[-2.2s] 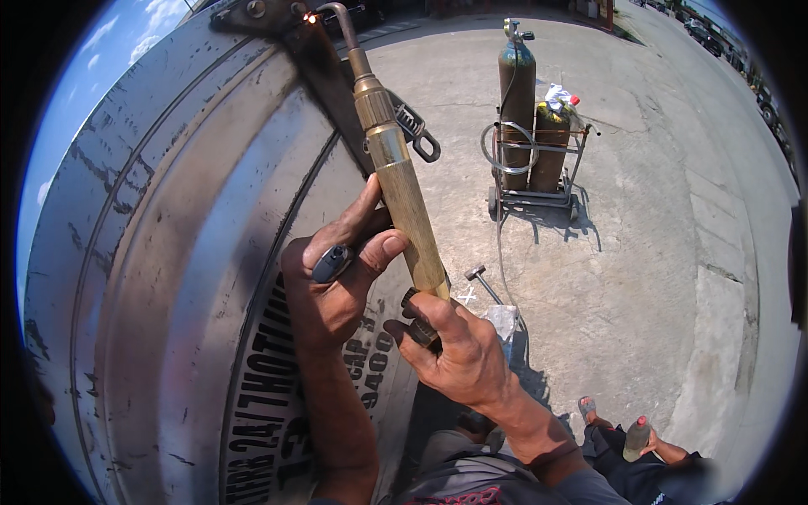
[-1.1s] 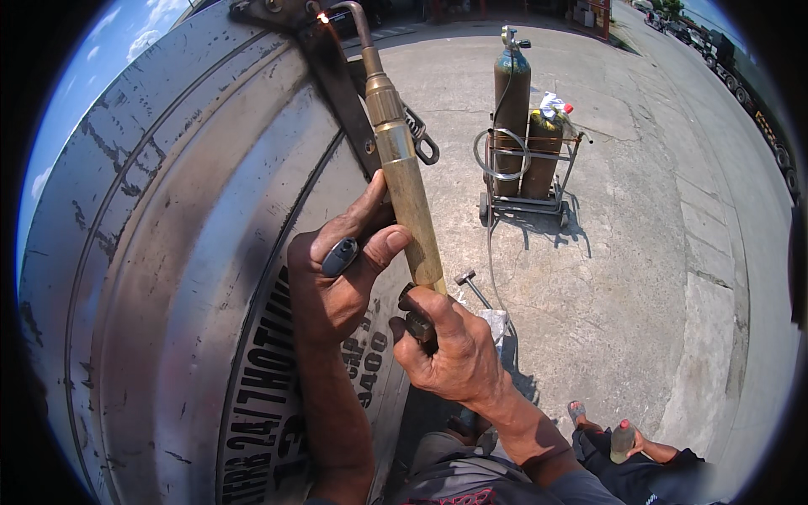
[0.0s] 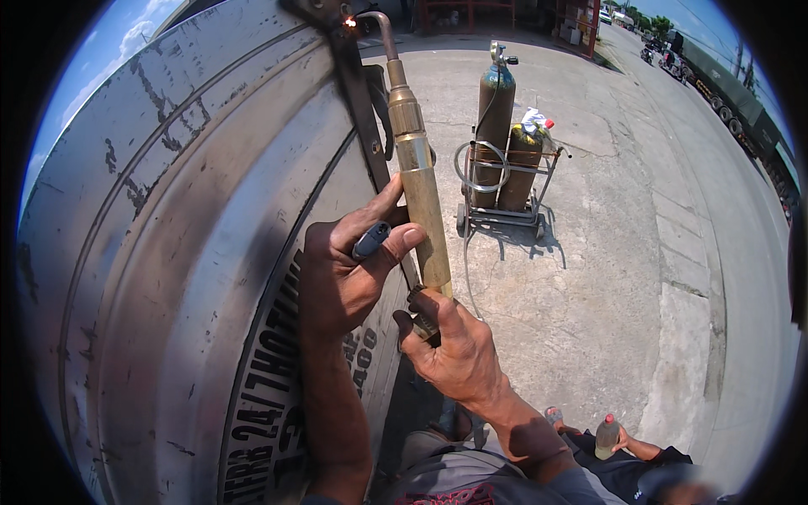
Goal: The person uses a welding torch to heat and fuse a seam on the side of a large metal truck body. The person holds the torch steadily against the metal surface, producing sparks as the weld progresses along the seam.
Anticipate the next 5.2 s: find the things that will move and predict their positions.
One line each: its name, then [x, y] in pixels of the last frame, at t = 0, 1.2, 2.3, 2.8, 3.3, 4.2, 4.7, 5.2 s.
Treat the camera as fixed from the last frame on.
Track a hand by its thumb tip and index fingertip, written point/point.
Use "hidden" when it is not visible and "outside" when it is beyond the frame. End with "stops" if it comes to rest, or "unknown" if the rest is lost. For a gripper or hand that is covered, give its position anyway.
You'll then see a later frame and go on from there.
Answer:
right hand: [408, 333]/[432, 272] [403, 335]/[417, 292] [413, 335]/[421, 296] [406, 338]/[417, 294] [408, 337]/[418, 295] [409, 334]/[415, 287] [409, 332]/[417, 291] [410, 324]/[419, 294]

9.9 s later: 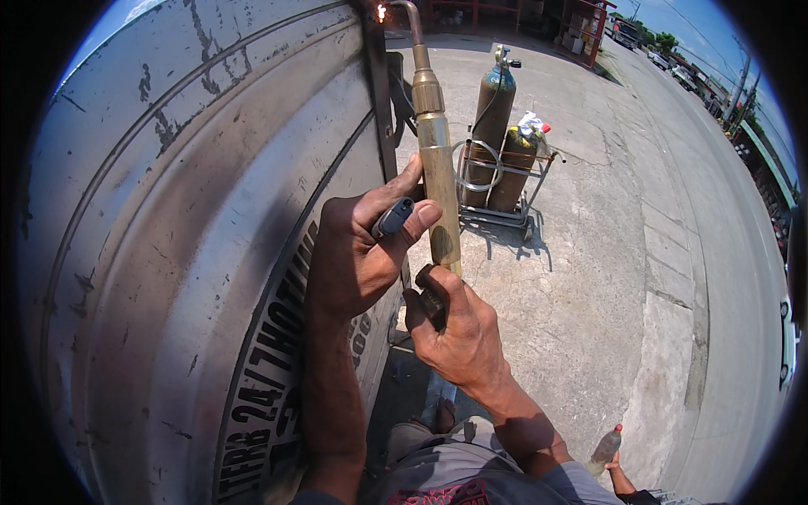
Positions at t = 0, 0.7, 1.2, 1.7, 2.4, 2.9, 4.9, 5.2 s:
brass welding torch: [436, 153] [436, 153] [437, 153] [438, 149] [437, 148] [439, 144] [494, 198] [509, 273]
dark blue lighter: [393, 218] [396, 218] [397, 218] [398, 216] [395, 216] [399, 214] [385, 206] [396, 281]
left hand: [438, 211]/[414, 159] [439, 211]/[416, 161] [439, 213]/[416, 160] [442, 209]/[418, 156] [440, 209]/[417, 155] [440, 209]/[423, 157] [424, 204]/[420, 188] [415, 262]/[406, 230]
right hand: [413, 306]/[428, 274] [415, 307]/[428, 274] [415, 306]/[427, 275] [413, 305]/[425, 265] [414, 307]/[425, 265] [416, 303]/[427, 262] [453, 317]/[476, 301] [490, 352]/[500, 339]

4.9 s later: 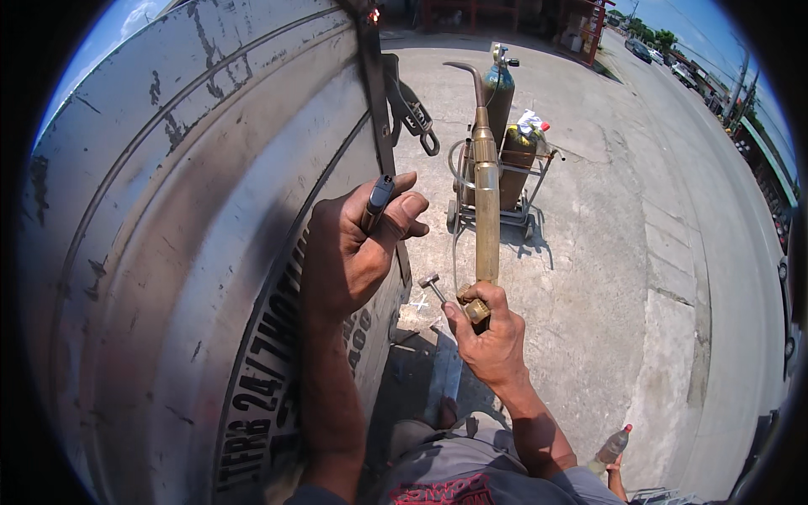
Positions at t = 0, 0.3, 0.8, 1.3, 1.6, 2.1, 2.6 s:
brass welding torch: [486, 192] [505, 267] [482, 376] [457, 371] [453, 369] [472, 346] [455, 319]
dark blue lighter: [377, 202] [390, 275] [378, 380] [373, 430] [375, 425] [387, 433] hidden
left hand: [415, 199]/[412, 184] [409, 255]/[399, 225] [365, 407]/[366, 386] [350, 410]/[354, 391] [354, 405]/[357, 387] [371, 420]/[371, 406] [373, 416]/[368, 402]
right hand: [448, 310]/[470, 294] [487, 345]/[498, 332] [484, 381]/[482, 390] [450, 385]/[456, 383] [453, 396]/[461, 379] [476, 370]/[479, 360] [459, 317]/[460, 330]

